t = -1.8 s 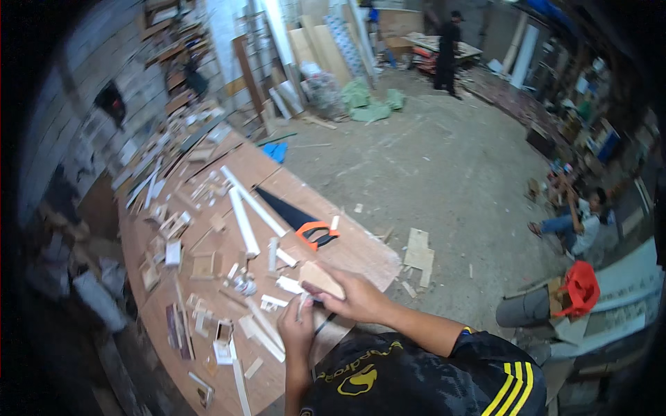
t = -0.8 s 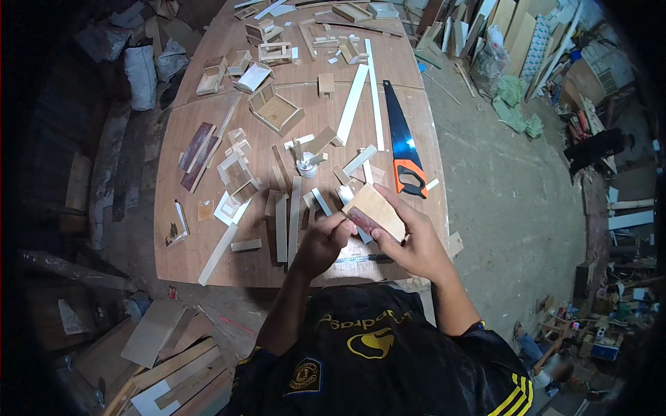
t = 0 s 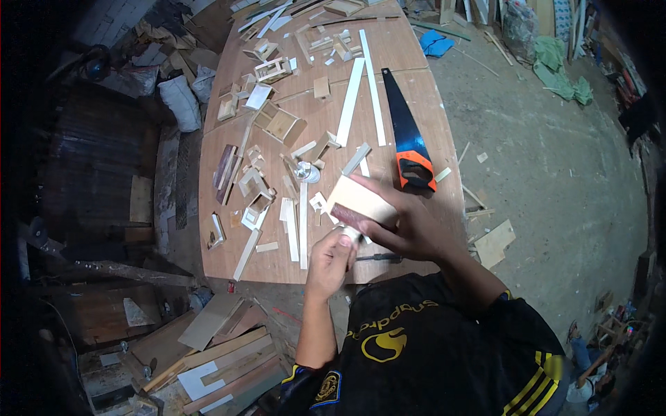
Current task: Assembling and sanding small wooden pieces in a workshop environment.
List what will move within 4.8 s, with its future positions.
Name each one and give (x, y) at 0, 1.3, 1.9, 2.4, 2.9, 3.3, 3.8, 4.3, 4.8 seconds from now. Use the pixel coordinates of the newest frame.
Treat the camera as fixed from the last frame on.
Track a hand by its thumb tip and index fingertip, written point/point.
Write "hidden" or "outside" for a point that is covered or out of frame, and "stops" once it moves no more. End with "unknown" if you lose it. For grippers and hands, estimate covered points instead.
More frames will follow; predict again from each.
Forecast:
wooden sanding block with red sandpaper: (362, 206) (426, 299) (318, 375) (351, 404) (411, 399) (380, 378) (302, 315) (343, 288) (371, 281)
long pale wooden stick: (351, 235) (358, 324) (295, 371) (327, 395) (333, 377) (293, 364) (281, 289) (279, 256) (270, 259)
left hand: (344, 235)/(357, 245) (337, 320)/(342, 307) (307, 366)/(310, 362) (339, 388)/(343, 377) (335, 368)/(342, 366) (283, 338)/(294, 338) (270, 263)/(277, 272) (266, 265)/(268, 265) (299, 248)/(299, 244)
right hand: (365, 226)/(356, 173) (425, 311)/(442, 279) (313, 383)/(330, 368) (350, 408)/(360, 400) (407, 405)/(424, 387) (377, 387)/(385, 364) (303, 326)/(305, 300) (338, 294)/(352, 275) (364, 286)/(381, 272)

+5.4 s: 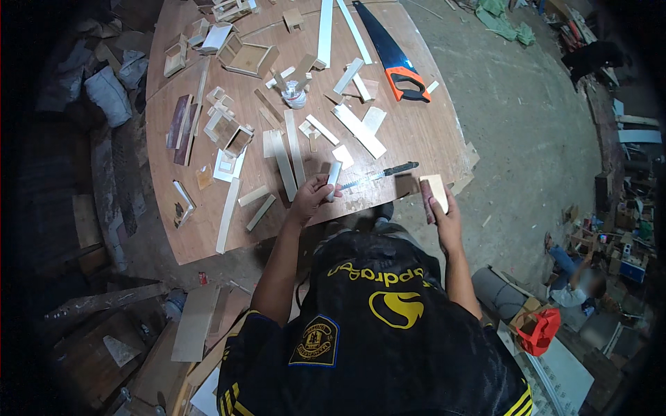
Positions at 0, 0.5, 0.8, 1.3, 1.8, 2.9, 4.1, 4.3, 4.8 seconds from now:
wooden sanding block with red sandpaper: (434, 196) (446, 168) (450, 166) (450, 164) (408, 163) (293, 181) (275, 176) stops
long pale wooden stick: (260, 212) (260, 212) (260, 212) (260, 212) (260, 212) (263, 216) (315, 213) (357, 228) (420, 244)
short pale wooden stick: (333, 179) (294, 199) (268, 218) (282, 213) stops
small rectangular plywood panel: (342, 156) (342, 156) (342, 156) (342, 156) (342, 156) (342, 156) (344, 188) (369, 197) (427, 208)
left hand: (329, 185)/(333, 180) (295, 199)/(296, 203) (270, 219)/(263, 221) (295, 238)/(294, 234) (272, 244)/(268, 239) (265, 226)/(258, 218) (314, 195)/(321, 188) (344, 199)/(353, 187) (407, 211)/(402, 195)
right hand: (432, 199)/(437, 185) (443, 171)/(442, 157) (445, 169)/(444, 155) (446, 166)/(444, 154) (407, 171)/(410, 150) (304, 193)/(303, 173) (356, 200)/(352, 173) (385, 207)/(377, 179) (430, 213)/(432, 194)

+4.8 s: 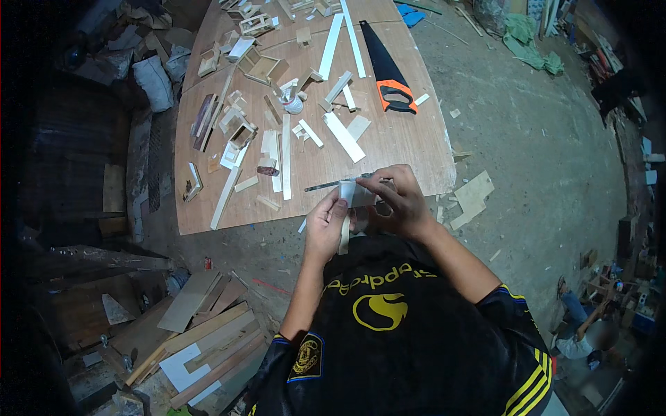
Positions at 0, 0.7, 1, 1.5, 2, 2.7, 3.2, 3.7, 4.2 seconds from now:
long pale wooden stick: (344, 227) (326, 239) (332, 236) (343, 233) (323, 256) (364, 200) (359, 190) (300, 219) (233, 185)
small rectangular plywood panel: (357, 193) (337, 203) (341, 201) (350, 207) (297, 249) (366, 212) (371, 201) (301, 202) (251, 189)
left hand: (345, 198)/(351, 186) (323, 209)/(326, 194) (326, 207)/(330, 192) (330, 209)/(340, 194) (291, 226)/(308, 227) (354, 214)/(350, 199) (348, 207)/(346, 193) (277, 204)/(292, 195) (238, 198)/(242, 190)
right hand: (376, 207)/(363, 180) (355, 212)/(338, 187) (361, 208)/(344, 185) (368, 213)/(359, 172) (386, 196)/(373, 169) (379, 217)/(374, 199) (375, 210)/(370, 189) (382, 176)/(373, 169) (317, 184)/(307, 178)

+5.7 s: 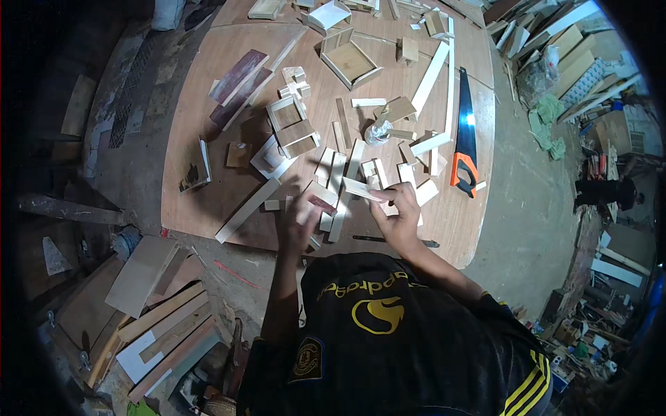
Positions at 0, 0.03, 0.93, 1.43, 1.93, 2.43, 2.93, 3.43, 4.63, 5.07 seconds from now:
small rectangular plywood panel: (363, 190) (362, 191) (314, 221) (314, 233) (408, 278) (435, 311) (444, 315) (469, 348) (480, 348) (475, 343)
glue spreader stick: (400, 134) (400, 134) (389, 121) (412, 146) (457, 292) (476, 330) (494, 330) (510, 351) (510, 337) (503, 343)
left hand: (307, 207)/(300, 191) (323, 213)/(318, 194) (311, 223)/(313, 212) (314, 232)/(315, 223) (404, 279)/(405, 265) (440, 314)/(431, 297) (445, 322)/(443, 305) (468, 352)/(472, 336) (482, 352)/(484, 332) (473, 348)/(478, 329)
right hand: (374, 202)/(375, 193) (371, 204)/(373, 195) (396, 129)/(397, 126) (450, 148)/(441, 151) (481, 273)/(480, 270) (490, 311)/(490, 308) (503, 315)/(504, 311) (519, 336)/(520, 331) (517, 320)/(518, 319) (520, 315)/(515, 313)

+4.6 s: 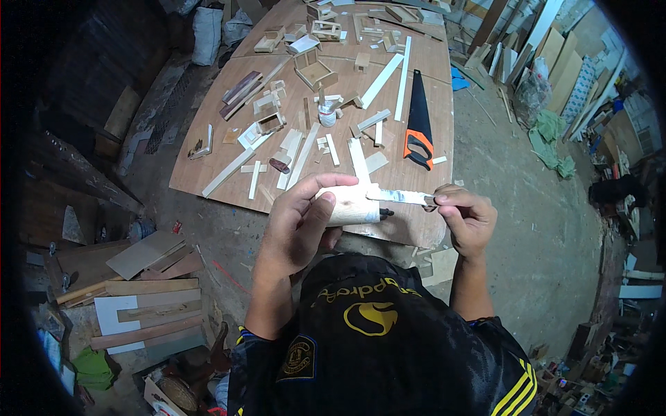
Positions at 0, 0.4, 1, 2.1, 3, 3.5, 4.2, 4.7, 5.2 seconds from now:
small rectangular plywood panel: (350, 205) (345, 201) (339, 206) (319, 214) (309, 215) (315, 213) (327, 207) (333, 205) (306, 182)
glue spreader stick: (401, 197) (399, 215) (393, 194) (367, 219) (354, 218) (370, 194) (377, 194) (378, 196) (345, 167)
left hand: (334, 187)/(352, 183) (327, 190)/(347, 183) (323, 196)/(344, 189) (304, 206)/(312, 198) (292, 205)/(300, 198) (298, 201)/(306, 194) (311, 198)/(320, 194) (314, 192)/(326, 189) (288, 170)/(300, 170)
right hand: (437, 209)/(437, 205) (438, 199)/(428, 197) (434, 185)/(425, 189) (411, 189)/(405, 193) (399, 209)/(395, 203) (409, 207)/(408, 199) (418, 183)/(409, 185) (409, 180)/(403, 183) (383, 155)/(377, 162)

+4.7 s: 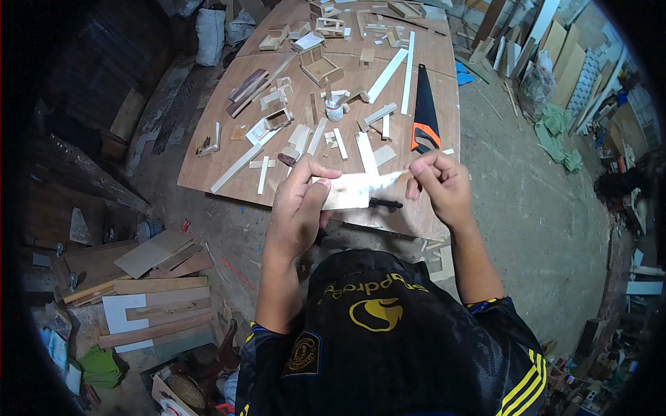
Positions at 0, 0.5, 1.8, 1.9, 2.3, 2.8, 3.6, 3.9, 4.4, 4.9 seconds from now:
small rectangular plywood panel: (341, 191) (314, 170) (249, 137) (244, 140) (236, 143) (226, 155) (206, 194) (205, 192) (211, 184) (204, 195)
glue spreader stick: (386, 181) (353, 154) (341, 100) (340, 103) (344, 110) (334, 107) (339, 100) stops
left hand: (323, 179)/(334, 176) (297, 159)/(308, 159) (241, 139)/(246, 132) (236, 141)/(241, 135) (227, 145)/(231, 141) (219, 157)/(223, 152) (198, 197)/(201, 192) (199, 194)/(202, 188) (205, 185)/(208, 180) (198, 196)/(201, 191)
right hand: (416, 166)/(410, 170) (389, 143)/(384, 149) (351, 104)/(354, 107) (349, 106)/(353, 109) (348, 118)/(354, 122) (336, 113)/(341, 113) (275, 166)/(268, 164) (270, 167)/(269, 161) (258, 172)/(259, 165) (267, 164)/(266, 159)

